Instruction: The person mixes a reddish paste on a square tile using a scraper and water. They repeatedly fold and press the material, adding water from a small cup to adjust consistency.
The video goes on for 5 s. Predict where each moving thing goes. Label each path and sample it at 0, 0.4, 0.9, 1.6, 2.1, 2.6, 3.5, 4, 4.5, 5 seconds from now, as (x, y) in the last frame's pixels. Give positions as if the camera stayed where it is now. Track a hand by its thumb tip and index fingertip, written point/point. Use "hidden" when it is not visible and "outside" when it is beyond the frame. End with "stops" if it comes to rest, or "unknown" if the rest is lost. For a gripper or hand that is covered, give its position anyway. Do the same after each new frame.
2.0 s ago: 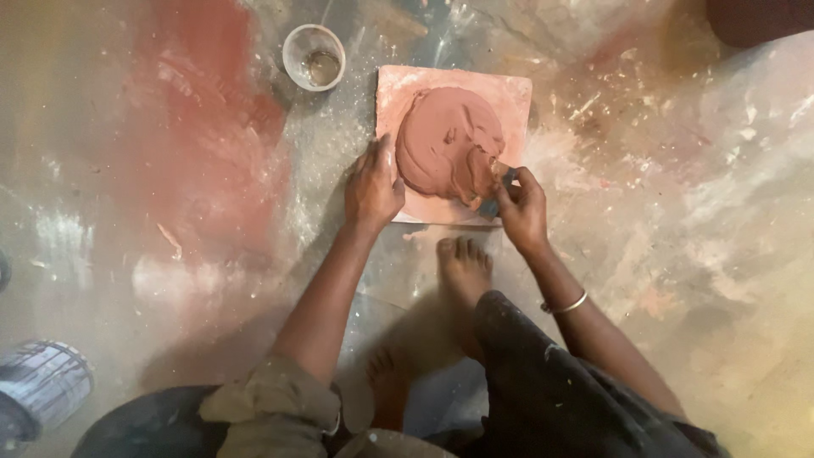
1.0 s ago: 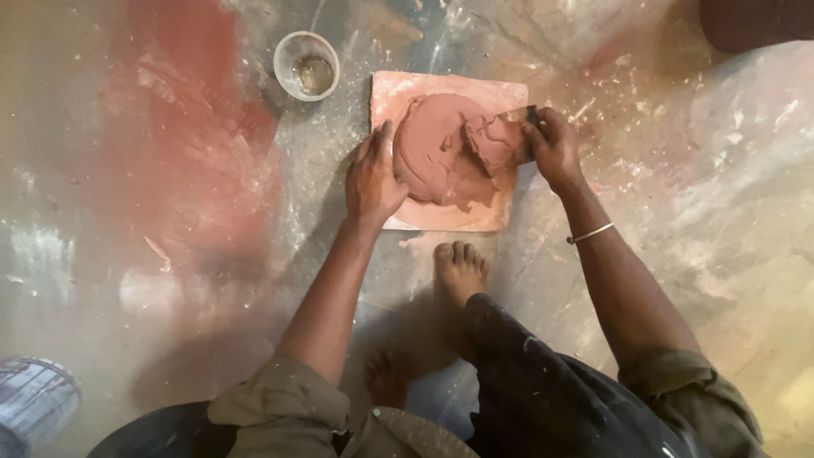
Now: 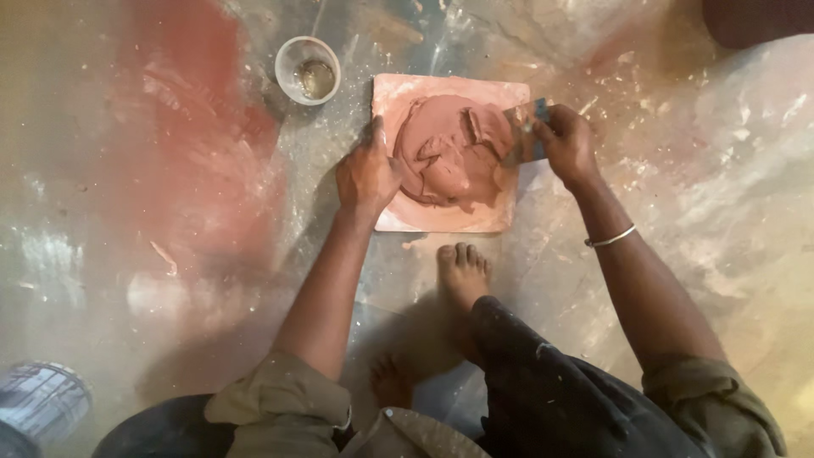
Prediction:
flat metal scraper with blue grip: (525, 132) (452, 161) (454, 166) (489, 158) (508, 109) (420, 97) (441, 138) (467, 156) (461, 156) (452, 155)
left hand: (386, 156)/(375, 111) (386, 159)/(374, 116) (400, 159)/(381, 123) (454, 162)/(452, 138) (411, 159)/(390, 124) (397, 167)/(372, 116) (392, 166)/(381, 135) (419, 194)/(424, 154) (388, 181)/(382, 156) (385, 170)/(377, 147)
right hand: (526, 124)/(525, 122) (474, 186)/(467, 151) (473, 186)/(455, 159) (500, 159)/(495, 154) (519, 95)/(516, 91) (426, 106)/(422, 98) (474, 149)/(458, 143) (490, 167)/(477, 154) (471, 153)/(466, 129) (471, 171)/(464, 139)

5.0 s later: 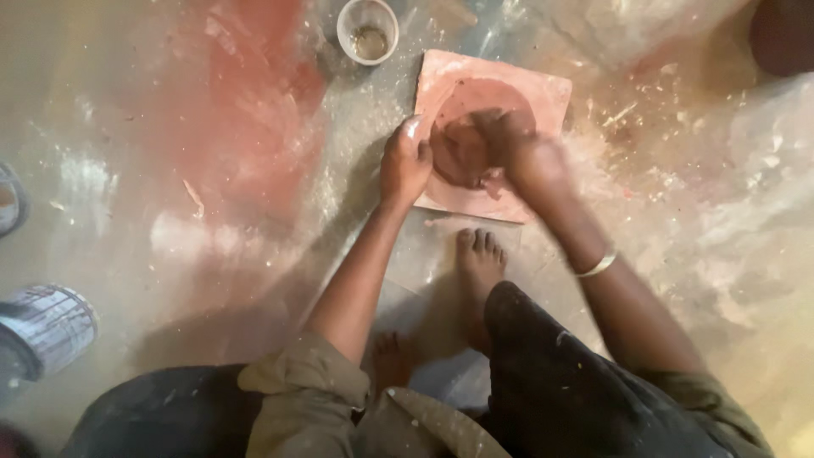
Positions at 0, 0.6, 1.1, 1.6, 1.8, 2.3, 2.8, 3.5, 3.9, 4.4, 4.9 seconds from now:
flat metal scraper with blue grip: (491, 135) (464, 148) (516, 141) (523, 141) (502, 156) stops
small clear plastic cup: (368, 32) (368, 32) (380, 83) (256, 73) (258, 59) outside outside outside outside (212, 2) outside
left hand: (421, 144)/(416, 120) (396, 73)/(358, 36) (396, 110)/(367, 99) (290, 58)/(254, 29) (307, 48)/outside outside (173, 24)/outside outside (247, 0)/outside (249, 18)/outside outside
right hand: (506, 154)/(504, 122) (479, 156)/(479, 135) (519, 151)/(539, 135) (538, 139)/(529, 147) (517, 142)/(518, 149) outside outside outside outside outside outside

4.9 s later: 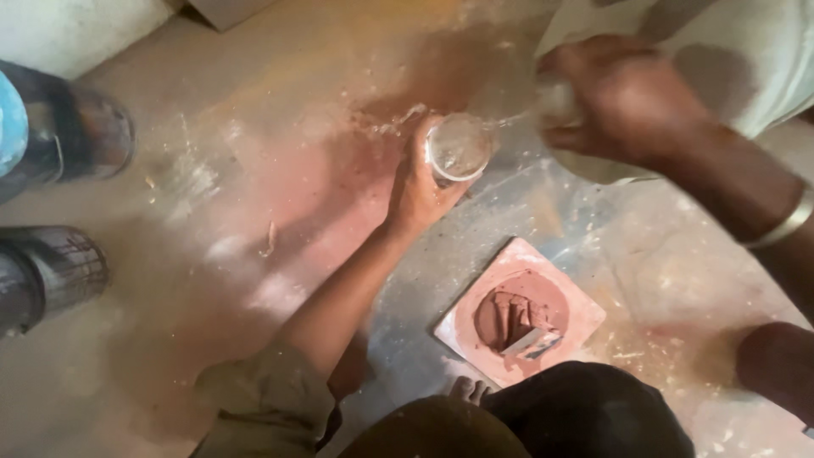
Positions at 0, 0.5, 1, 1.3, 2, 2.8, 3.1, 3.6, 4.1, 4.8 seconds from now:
flat metal scraper with blue grip: (532, 343) (532, 343) (532, 343) (532, 343) (556, 390) (518, 372) (522, 370) (567, 375) (552, 349) (561, 343)
small clear plastic cup: (458, 149) (508, 127) (459, 158) (452, 209) (512, 340) (484, 299) (426, 250) (416, 251) stops
large green water jug: (693, 70) outside (786, 144) hidden hidden hidden hidden hidden hidden hidden
left hand: (476, 174)/(434, 117) (522, 156)/(487, 91) (475, 190)/(440, 131) (466, 235)/(441, 179) (504, 353)/(524, 314) (488, 325)/(480, 274) (438, 269)/(411, 233) (464, 306)/(468, 285) (475, 283)/(470, 256) (473, 286)/(464, 251)
right hand: (545, 123)/(545, 68) outside (666, 195)/(695, 168) (563, 322)/(579, 303) (577, 392)/(573, 384) (526, 377)/(528, 373) (532, 370)/(536, 366) (566, 367)/(574, 362) (562, 339)/(570, 339) (554, 341)/(563, 338)

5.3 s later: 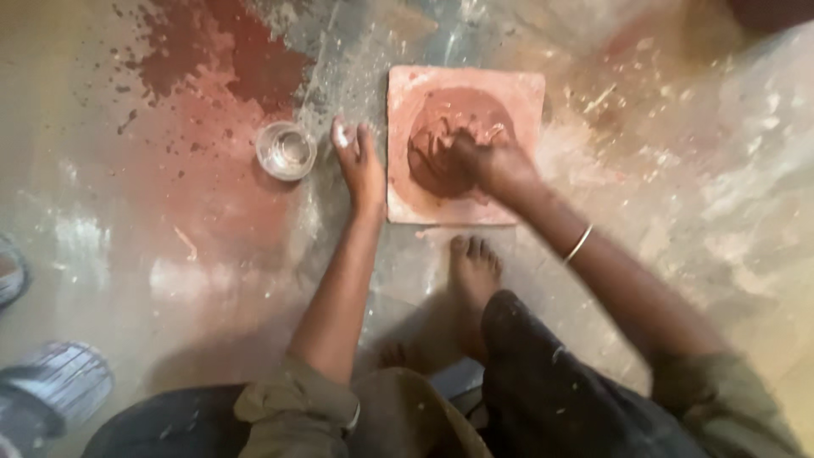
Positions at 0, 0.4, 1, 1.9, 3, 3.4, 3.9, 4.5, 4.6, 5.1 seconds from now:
flat metal scraper with blue grip: (460, 155) (467, 155) (510, 127) (472, 80) (432, 131) (432, 164) (552, 116) (505, 144) (477, 168) (465, 155)
left hand: (367, 130)/(341, 115) (391, 149)/(375, 129) (398, 153)/(387, 134) (402, 162)/(394, 142) (406, 167)/(372, 120) (404, 167)/(383, 123) (411, 157)/(393, 122) (413, 158)/(398, 112) (411, 156)/(397, 113) (417, 150)/(405, 111)
right hand: (467, 156)/(462, 136) (479, 169)/(468, 144) (529, 106)/(530, 98) (471, 57)/(470, 46) (433, 156)/(437, 147) (460, 172)/(448, 155) (550, 101)/(551, 95) (509, 146)/(504, 138) (494, 165)/(487, 147) (475, 177)/(469, 163)

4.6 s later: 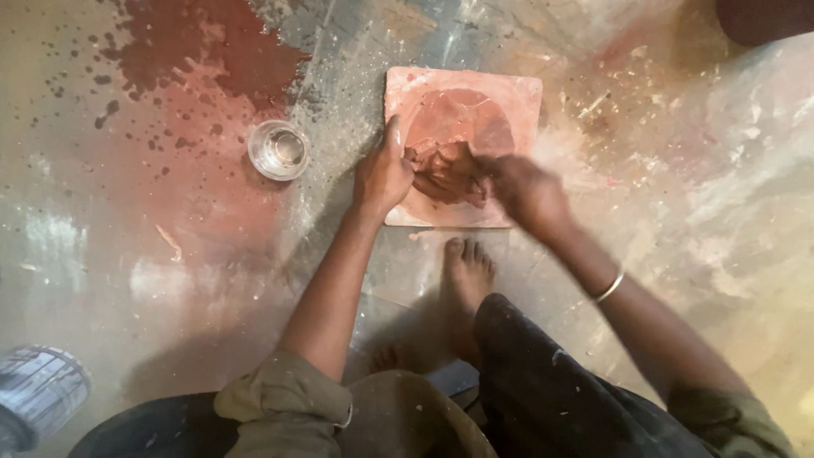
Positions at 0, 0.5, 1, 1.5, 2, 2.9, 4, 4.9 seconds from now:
flat metal scraper with blue grip: (473, 172) (461, 158) (519, 204) (462, 209) (501, 178) (455, 163) (468, 146) (460, 175)
left hand: (406, 157)/(393, 114) (413, 152)/(402, 112) (406, 157)/(395, 114) (403, 152)/(393, 110) (407, 158)/(384, 110) (388, 152)/(377, 123) (375, 166)/(360, 137) (368, 180)/(361, 156)
right hand: (491, 169)/(484, 151) (471, 180)/(465, 166) (531, 199)/(524, 197) (474, 204)/(474, 199) (503, 178)/(501, 159) (499, 156)/(491, 152) (478, 149)/(472, 143) (476, 168)/(481, 159)

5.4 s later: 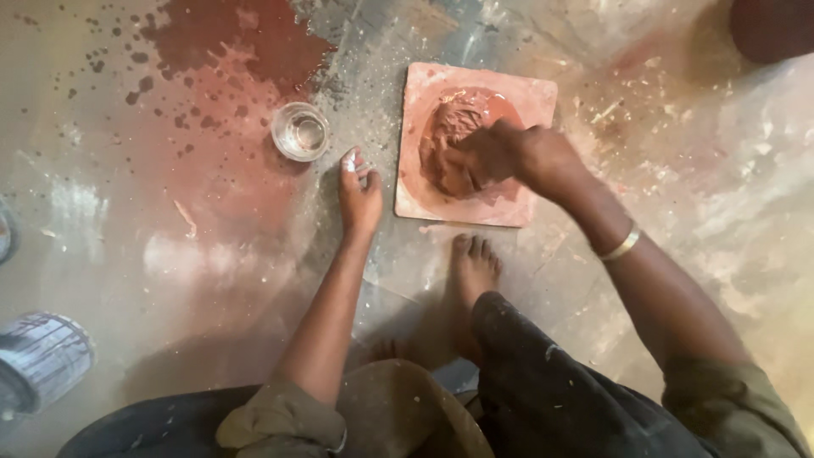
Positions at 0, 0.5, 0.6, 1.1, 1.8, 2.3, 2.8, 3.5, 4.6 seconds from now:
flat metal scraper with blue grip: (487, 153) (502, 146) (477, 166) (501, 143) (482, 161) (483, 145) (477, 168) (548, 165) (515, 132)
small clear plastic cup: (300, 131) (300, 131) (300, 131) (300, 131) (360, 145) (388, 147) (426, 150) (443, 150) (314, 145)
left hand: (373, 171)/(357, 149) (378, 172)/(370, 149) (376, 170)/(366, 155) (343, 145)/(255, 137) (398, 159)/(331, 128) (424, 165)/(367, 126) (444, 169)/(408, 117) (457, 174)/(432, 120) (347, 177)/(288, 173)
right hand: (505, 150)/(499, 130) (500, 148)/(499, 134) (505, 152)/(505, 139) (508, 155)/(508, 136) (492, 161)/(486, 149) (493, 152)/(485, 136) (490, 162)/(494, 148) (562, 157)/(554, 151) (524, 122)/(527, 120)

